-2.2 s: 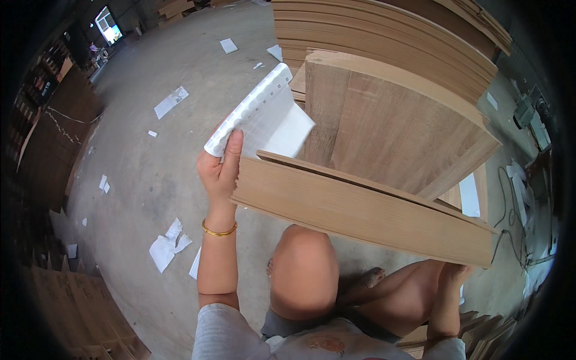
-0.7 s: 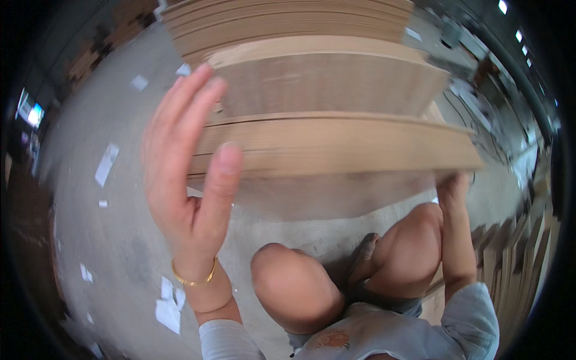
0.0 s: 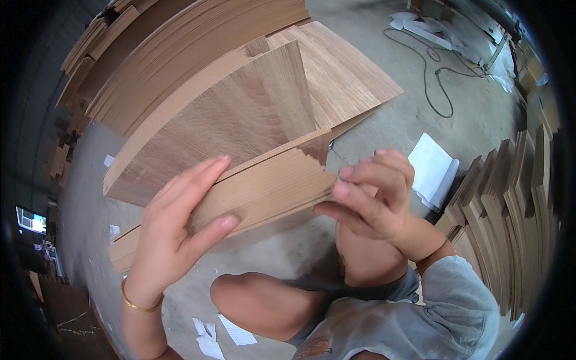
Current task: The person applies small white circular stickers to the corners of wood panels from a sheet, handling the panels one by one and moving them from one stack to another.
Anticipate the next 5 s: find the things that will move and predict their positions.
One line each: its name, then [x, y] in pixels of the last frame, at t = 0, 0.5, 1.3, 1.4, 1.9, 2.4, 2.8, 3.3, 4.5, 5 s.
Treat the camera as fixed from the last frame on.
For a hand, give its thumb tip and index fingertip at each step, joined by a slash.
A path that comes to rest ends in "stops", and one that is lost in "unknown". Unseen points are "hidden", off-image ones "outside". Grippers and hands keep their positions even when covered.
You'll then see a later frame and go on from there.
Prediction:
bundle of wood panels: [243, 198] [252, 198] [248, 210] [248, 210] [246, 211] [249, 214] [246, 217] [247, 216] [248, 224] [250, 224]
left hand: [235, 218]/[222, 161] [233, 228]/[218, 172] [234, 218]/[219, 169] [235, 218]/[219, 170] [231, 210]/[216, 167] [232, 203]/[220, 172] [231, 202]/[218, 168] [234, 206]/[220, 170] [227, 193]/[222, 176] [229, 193]/[224, 177]
right hand: [320, 202]/[331, 182] [332, 221]/[342, 181] [374, 210]/[332, 175] [371, 208]/[334, 181] [379, 194]/[332, 156] [370, 203]/[337, 182] [376, 189]/[315, 158] [365, 213]/[323, 167] [367, 195]/[334, 188] [359, 182]/[321, 164]

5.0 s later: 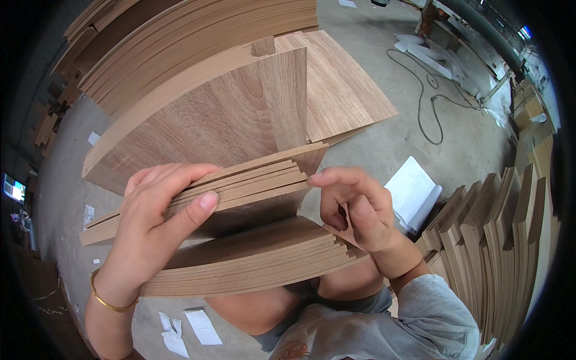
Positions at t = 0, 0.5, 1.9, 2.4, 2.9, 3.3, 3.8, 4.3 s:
bundle of wood panels: [234, 232] [233, 235] [233, 243] [244, 252] [231, 259] [261, 226] [245, 196] [259, 206]
right hand: [350, 203]/[314, 179] [372, 204]/[311, 168] [358, 193]/[300, 157] [334, 263]/[361, 142] [322, 192]/[320, 165] [363, 162]/[353, 139] [381, 167]/[359, 136] [386, 157]/[362, 139]

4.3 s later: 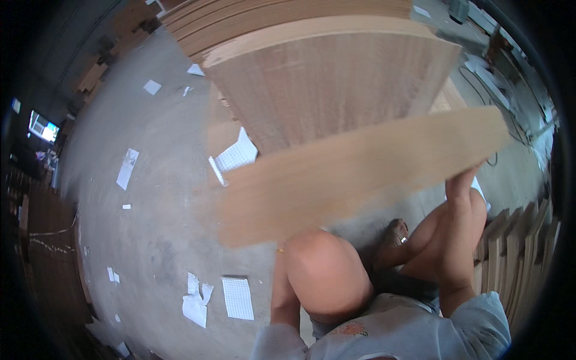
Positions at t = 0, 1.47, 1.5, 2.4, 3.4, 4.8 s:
bundle of wood panels: [360, 175] [399, 180] [386, 175] [282, 243] hidden [447, 310]
left hand: [262, 229]/[266, 219] [331, 183]/[330, 89] [313, 184]/[304, 92] [164, 210]/[153, 198] unknown
right hand: [478, 153]/[457, 136] [449, 136]/[421, 144] [445, 135]/[418, 142] [368, 206]/[355, 203] unknown

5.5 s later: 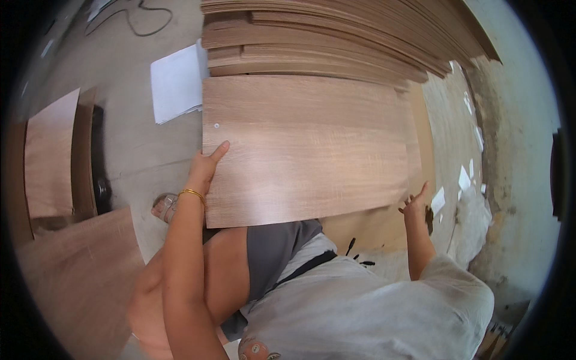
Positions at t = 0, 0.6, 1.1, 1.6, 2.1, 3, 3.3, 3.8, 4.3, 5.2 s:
white sticker sheet: [144, 341] [144, 341] [144, 341] [144, 341] [144, 341] [144, 341] [144, 341] [149, 336] [162, 344] hidden
bundle of wood panels: [308, 148] [323, 144] [322, 136] [312, 135] [317, 138] [159, 288] stops
left hand: [229, 147]/[216, 153] [249, 144]/[235, 149] [237, 134]/[228, 140] [224, 137]/[218, 141] [234, 139]/[222, 143] [90, 323]/[75, 308] outside [143, 319]/[137, 324] [159, 328]/[152, 329] outside
right hand: [425, 188]/[411, 195] [408, 171]/[397, 170] [407, 169]/[396, 165] [402, 169]/[391, 165] [405, 173]/[396, 170] [181, 120]/[170, 109] [49, 288]/[45, 297] [100, 351]/[101, 353] [65, 255]/[59, 249] [228, 186]/[226, 182]

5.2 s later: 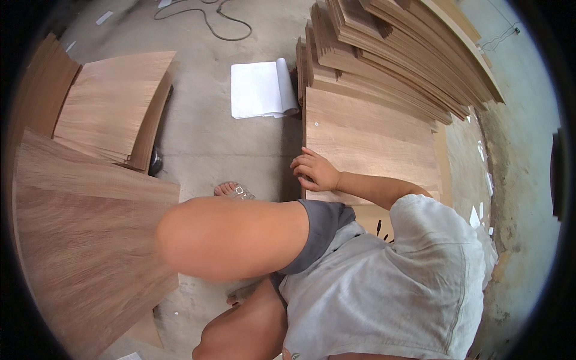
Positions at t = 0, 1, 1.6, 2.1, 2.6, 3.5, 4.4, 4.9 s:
white sticker sheet: hidden [89, 320] [86, 309] [89, 311] [95, 327] hidden hidden [72, 324]
single wood panel: [95, 243] [95, 243] [95, 243] [95, 243] [95, 243] [92, 257] [160, 278] [160, 278]
small round white sticker: hidden hidden hidden hidden [83, 308] [49, 255] hidden hidden
left hand: outside [110, 352]/[96, 339] [106, 329]/[96, 320] [106, 325]/[95, 322] [96, 317]/[88, 314] unknown
right hand: [301, 178]/[299, 175] [99, 297]/[46, 261] [91, 283]/[65, 281] [85, 288]/[70, 285] [85, 296]/[77, 303] [52, 165]/[28, 153] unknown

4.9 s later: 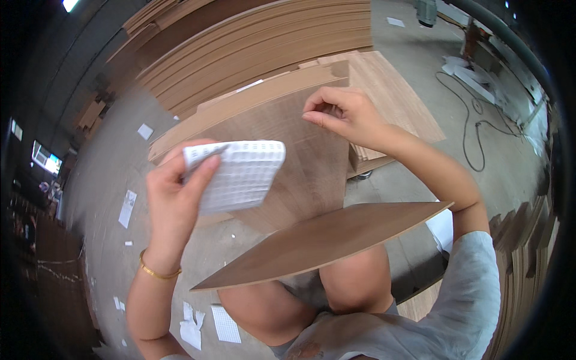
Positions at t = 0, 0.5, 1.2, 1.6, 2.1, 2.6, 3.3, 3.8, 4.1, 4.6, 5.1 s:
white sticker sheet: [239, 175] [228, 193] [220, 230] [228, 223] [194, 207] [192, 209] [194, 207] [177, 225] [117, 233] [225, 194] [254, 196]
left hand: [214, 161]/[214, 151] [203, 176]/[203, 166] [198, 229]/[197, 224] [195, 230]/[195, 229] [163, 222]/[162, 223] [159, 218]/[158, 218] [153, 221]/[152, 220] [142, 237]/[143, 240] [96, 254]/[92, 250] [169, 187]/[167, 174] [231, 177]/[227, 162]
right hand: [308, 117]/[310, 111] [315, 126]/[316, 126] [396, 159]/[397, 161] [408, 224]/[407, 222] [435, 242]/[460, 236] [444, 233]/[462, 244] [463, 231]/[481, 243] [463, 244]/[481, 243] [471, 178]/[475, 165] [329, 109]/[318, 94] [240, 158]/[231, 151]

